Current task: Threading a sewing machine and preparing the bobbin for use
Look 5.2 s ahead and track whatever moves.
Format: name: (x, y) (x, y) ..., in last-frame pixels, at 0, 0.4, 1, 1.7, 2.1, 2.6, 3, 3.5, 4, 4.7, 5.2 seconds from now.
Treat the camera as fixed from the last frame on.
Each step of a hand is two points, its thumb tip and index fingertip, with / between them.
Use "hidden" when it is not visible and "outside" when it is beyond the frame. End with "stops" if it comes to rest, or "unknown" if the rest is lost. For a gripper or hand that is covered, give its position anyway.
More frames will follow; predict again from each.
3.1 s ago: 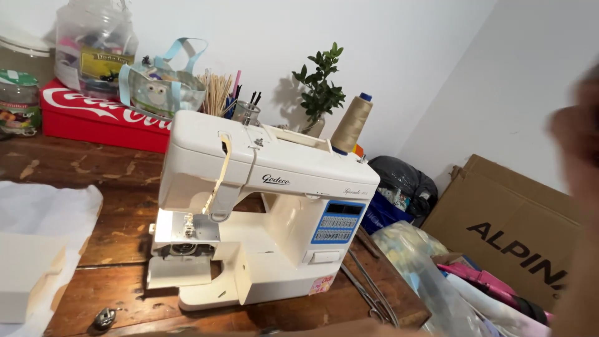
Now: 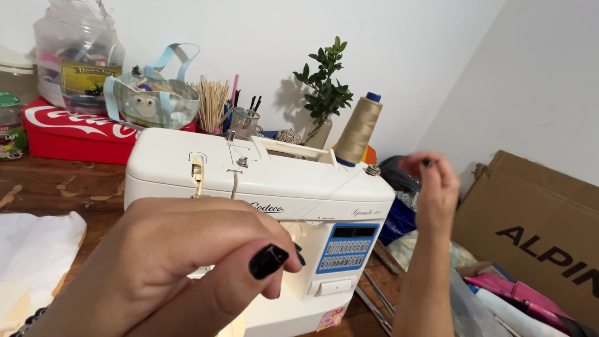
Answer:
strand of beige thread: hidden hidden hidden (338, 209) (340, 212) (349, 224) (347, 227) (352, 229) (403, 220) (372, 233) (359, 224)
right hand: (426, 167)/(408, 162) (409, 159)/(384, 169) (399, 161)/(383, 175) (404, 164)/(374, 166) (407, 165)/(378, 170) (401, 165)/(373, 166) (405, 163)/(374, 166) (413, 165)/(383, 172) (412, 164)/(386, 173) (404, 165)/(373, 166) (403, 160)/(376, 165)

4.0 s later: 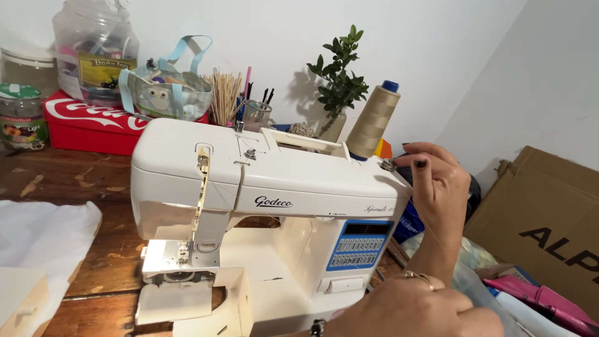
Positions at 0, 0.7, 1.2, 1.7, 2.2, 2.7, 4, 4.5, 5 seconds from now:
strand of beige thread: (412, 211) (376, 221) (363, 212) (354, 211) (356, 213) (359, 216) (365, 216) stops
left hand: outside (363, 325)/(309, 323) (350, 303)/(289, 292) (337, 301)/(287, 287) (329, 313)/(291, 300) (323, 311)/(292, 312) (323, 312)/(316, 324) (324, 324)/(315, 332) (317, 319)/(331, 318)
right hand: (424, 154)/(397, 164) (415, 155)/(384, 157) (414, 150)/(386, 155) (417, 149)/(391, 161) (414, 151)/(385, 157) (411, 146)/(383, 154) (417, 146)/(390, 158) (416, 147)/(390, 158) (412, 148)/(384, 154)

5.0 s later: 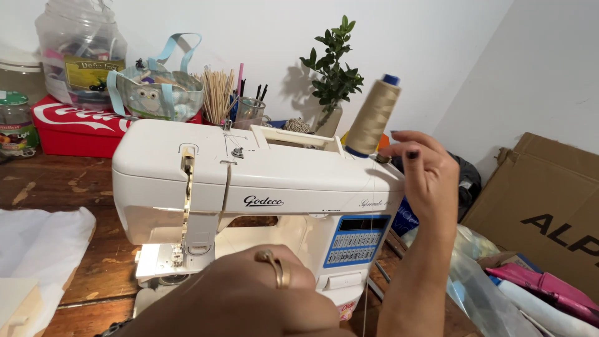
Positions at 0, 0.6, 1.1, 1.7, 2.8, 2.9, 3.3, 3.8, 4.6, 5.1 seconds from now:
left hand: outside (321, 331)/outside outside (326, 318)/(307, 332) (339, 327)/outside (331, 323)/outside (327, 319)/(306, 336) (315, 321)/(317, 332) (311, 318)/(316, 318) (315, 333)/outside
right hand: (415, 147)/(386, 153) (421, 144)/(393, 156) (424, 149)/(393, 157) (412, 144)/(385, 151) (409, 145)/(382, 149) (420, 145)/(393, 152) (416, 145)/(392, 151) (422, 146)/(393, 154) (429, 146)/(396, 154) (418, 143)/(386, 150)

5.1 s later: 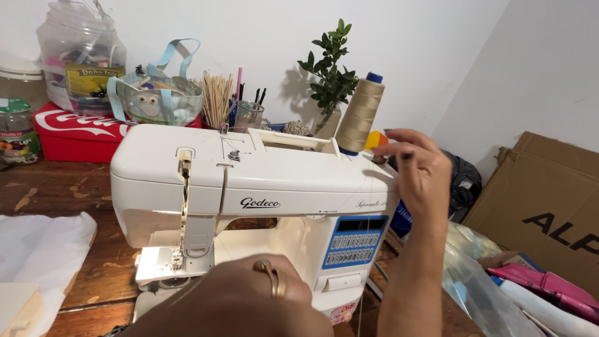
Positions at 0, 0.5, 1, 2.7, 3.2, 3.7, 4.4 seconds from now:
strand of beige thread: (368, 229) (368, 226) (364, 228) hidden hidden (355, 230) (318, 166)
left hand: outside (304, 333)/outside outside unknown
right hand: (411, 145)/(381, 152) (414, 145)/(387, 152) (418, 148)/(386, 154) (419, 144)/(387, 154) (405, 144)/(377, 150) (408, 143)/(381, 151) (395, 139)/(384, 137)

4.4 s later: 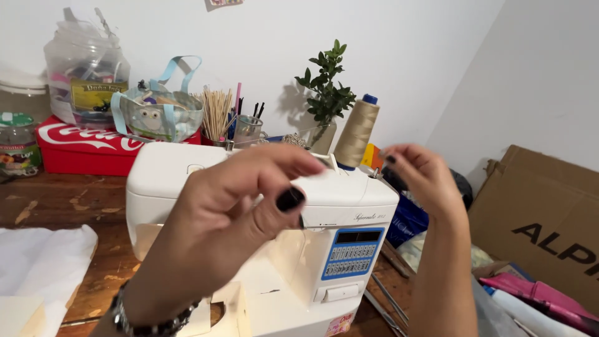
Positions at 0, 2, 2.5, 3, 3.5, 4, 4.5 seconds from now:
strand of beige thread: (344, 185) hidden hidden (344, 191) (351, 193) (359, 212) (391, 215)
right hand: (395, 155)/(385, 152) (388, 170)/(381, 167) (397, 159)/(381, 163) (410, 163)/(385, 167) (408, 168)/(378, 168) stops

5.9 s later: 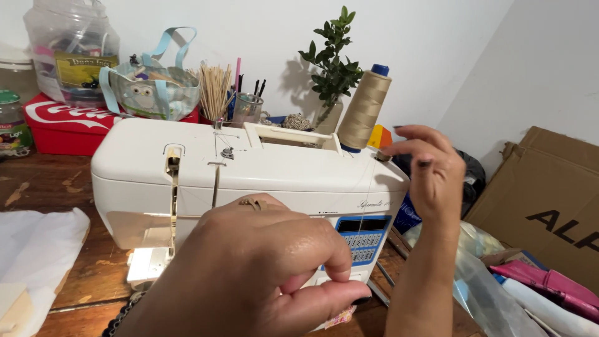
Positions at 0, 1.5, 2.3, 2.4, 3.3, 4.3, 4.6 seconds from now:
strand of beige thread: (363, 213) (365, 214) (367, 213) (365, 213) (370, 214) (349, 196) (348, 199)
left hand: (354, 289)/(330, 279) (365, 302)/(319, 298) (364, 301)/(325, 294) (365, 304)/(322, 300) (370, 319)/(319, 314) (351, 255)/(308, 264) (345, 258)/(295, 264)

